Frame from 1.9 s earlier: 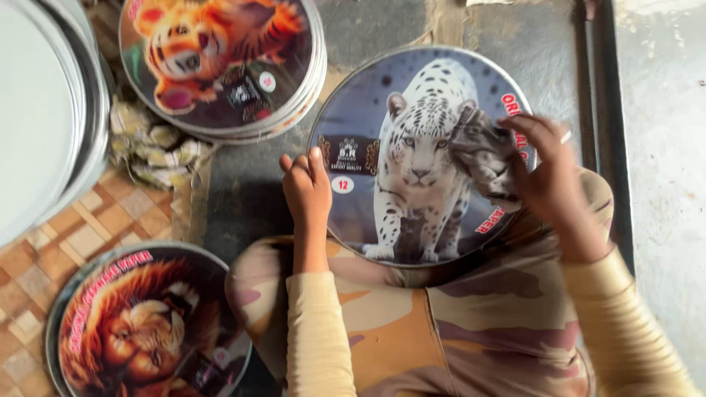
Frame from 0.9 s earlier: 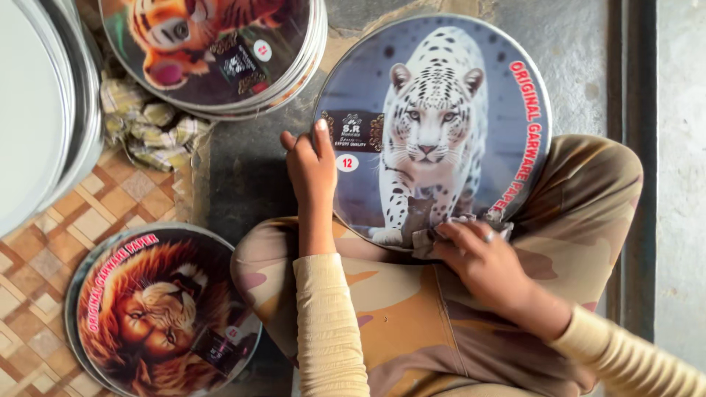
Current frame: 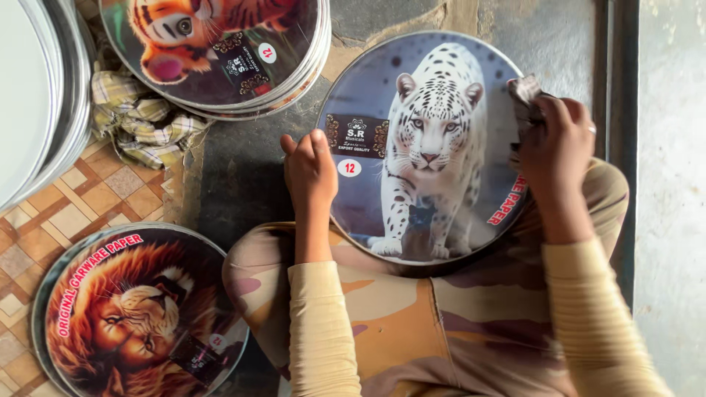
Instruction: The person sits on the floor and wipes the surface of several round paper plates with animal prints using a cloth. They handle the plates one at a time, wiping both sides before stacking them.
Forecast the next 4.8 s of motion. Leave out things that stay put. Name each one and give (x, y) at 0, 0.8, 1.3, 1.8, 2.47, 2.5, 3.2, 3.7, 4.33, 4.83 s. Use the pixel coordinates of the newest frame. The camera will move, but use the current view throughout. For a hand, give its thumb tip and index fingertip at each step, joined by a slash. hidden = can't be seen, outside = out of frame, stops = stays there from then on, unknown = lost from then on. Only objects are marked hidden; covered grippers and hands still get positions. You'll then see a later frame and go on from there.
white leopard print plate: (428, 148) (419, 143) (432, 164) (433, 155) (254, 71) (240, 64) (190, 51) (210, 84) stops
lion print plate: (147, 315) (147, 315) (147, 315) (147, 315) (147, 315) (147, 315) (147, 315) (152, 311) (93, 315) (441, 273)
grey wiping cloth: (526, 108) (528, 74) (365, 187) (402, 243) (462, 183) (459, 182) (459, 182) (463, 187) (470, 189) (533, 160)
left hand: (315, 128)/(326, 153) (307, 130)/(321, 155) (325, 134)/(323, 153) (327, 135)/(318, 150) (193, 133)/(208, 125) (187, 132)/(201, 124) (221, 109)/(221, 128) (257, 315)/(208, 308) (108, 376)/(97, 383) (442, 341)/(430, 327)
right hand: (534, 128)/(530, 103) (537, 98)/(540, 71) (362, 219)/(347, 199) (379, 286)/(362, 271) (484, 197)/(474, 185) (479, 198)/(469, 186) (474, 201)/(466, 182) (477, 192)/(469, 178) (482, 198)/(477, 181) (539, 170)/(543, 152)

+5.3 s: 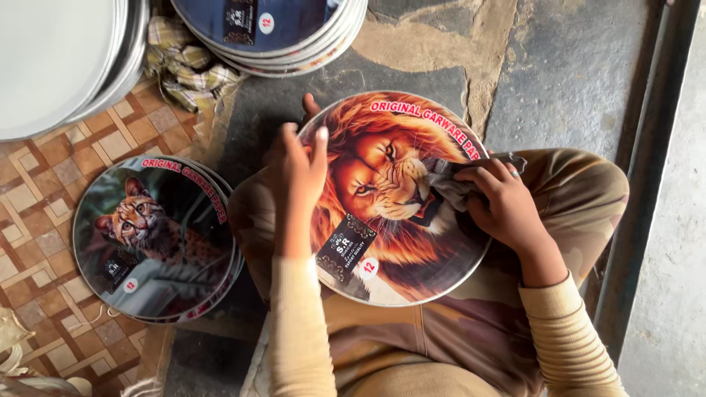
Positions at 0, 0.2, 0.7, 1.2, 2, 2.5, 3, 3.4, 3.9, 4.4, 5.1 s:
lion print plate: (388, 198) (410, 171) (418, 152) (430, 132) (454, 104) (444, 109) (445, 120) (448, 136) (451, 128) (451, 118) (440, 128)
grey wiping cloth: (455, 182) (456, 185) (403, 216) (361, 205) (391, 122) (378, 163) (412, 86) (474, 35) (440, 142) (422, 185) (466, 169)
left hand: (328, 136)/(305, 128) (342, 77)/(342, 84) (322, 51)/(350, 44) (341, 58)/(348, 50) (360, 54)/(369, 67) (361, 63)/(367, 75) (373, 63)/(365, 86) (380, 85)/(359, 90) (371, 78)/(355, 91) (369, 69)/(352, 83) (367, 72)/(349, 90)
right hand: (475, 200)/(464, 175) (472, 208)/(461, 189) (420, 231)/(400, 217) (368, 221)/(351, 206) (393, 124)/(387, 120) (343, 186)/(335, 173) (429, 126)/(423, 116) (477, 56)/(470, 46) (444, 153)/(445, 150) (435, 203)/(423, 189) (472, 170)/(465, 152)

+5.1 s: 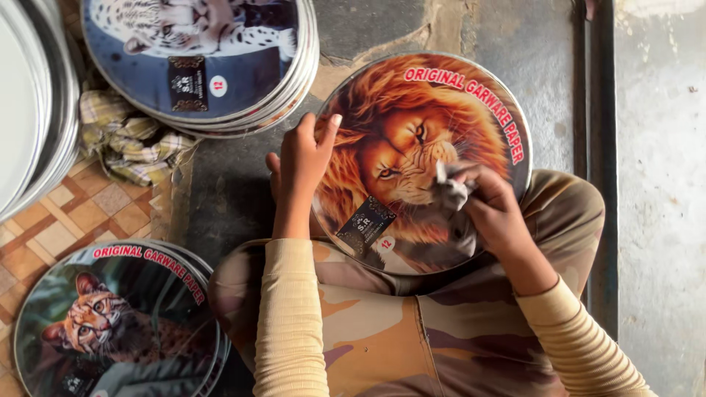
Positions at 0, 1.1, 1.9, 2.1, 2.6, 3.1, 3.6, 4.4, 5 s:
lion print plate: (420, 163) (419, 161) (423, 156) (420, 166) (446, 138) (424, 128) (419, 162) (426, 156) (435, 163)
grey wiping cloth: (453, 201) (411, 226) (484, 128) (433, 146) (544, 153) (604, 130) (593, 124) (429, 140) (401, 78)
left hand: (337, 117)/(321, 136) (336, 115)/(319, 131) (336, 121)/(317, 133) (340, 116)/(319, 129) (320, 106)/(315, 129) (220, 133)/(254, 135) (252, 94)/(277, 92) (323, 126)/(315, 145) (326, 115)/(328, 143)
right hand: (459, 200)/(450, 185) (425, 249)/(409, 231) (492, 149)/(482, 131) (446, 163)/(439, 143) (545, 168)/(549, 159) (614, 132)/(593, 106) (601, 129)/(591, 117) (441, 164)/(442, 149) (403, 99)/(391, 85)

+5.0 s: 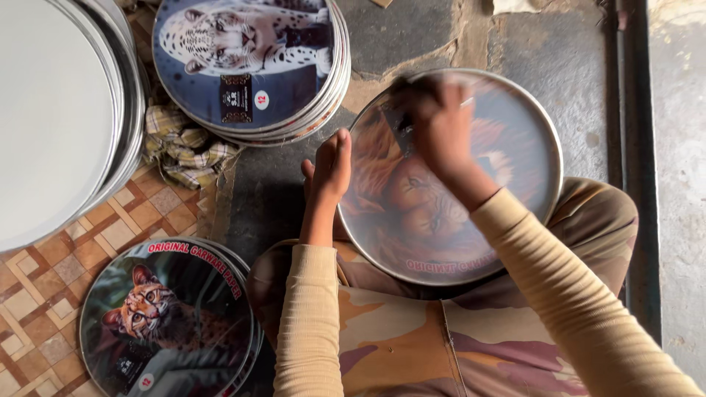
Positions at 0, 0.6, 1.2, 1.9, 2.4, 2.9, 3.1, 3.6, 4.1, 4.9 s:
lion print plate: (449, 176) (446, 179) (436, 185) (441, 193) (440, 192) (442, 183) (440, 190) (434, 194) (434, 173) (184, 108)
grey wiping cloth: (414, 97) (419, 94) (417, 276) (399, 153) (417, 196) (433, 189) (501, 153) (438, 120) (488, 173) (447, 213)
left hand: (344, 133)/(346, 159) (354, 141)/(348, 159) (343, 140)/(342, 157) (351, 139)/(351, 154) (349, 141)/(349, 155) (352, 139)/(345, 158) (360, 142)/(346, 160) (351, 139)/(343, 157) (351, 133)/(334, 156) (220, 181)/(217, 181)
right hand: (416, 117)/(404, 104) (427, 111)/(411, 97) (434, 300)/(412, 289) (406, 167)/(413, 157) (442, 211)/(431, 191) (456, 210)/(440, 194) (495, 170)/(485, 154) (426, 144)/(427, 133) (489, 190)/(480, 170) (466, 226)/(446, 209)

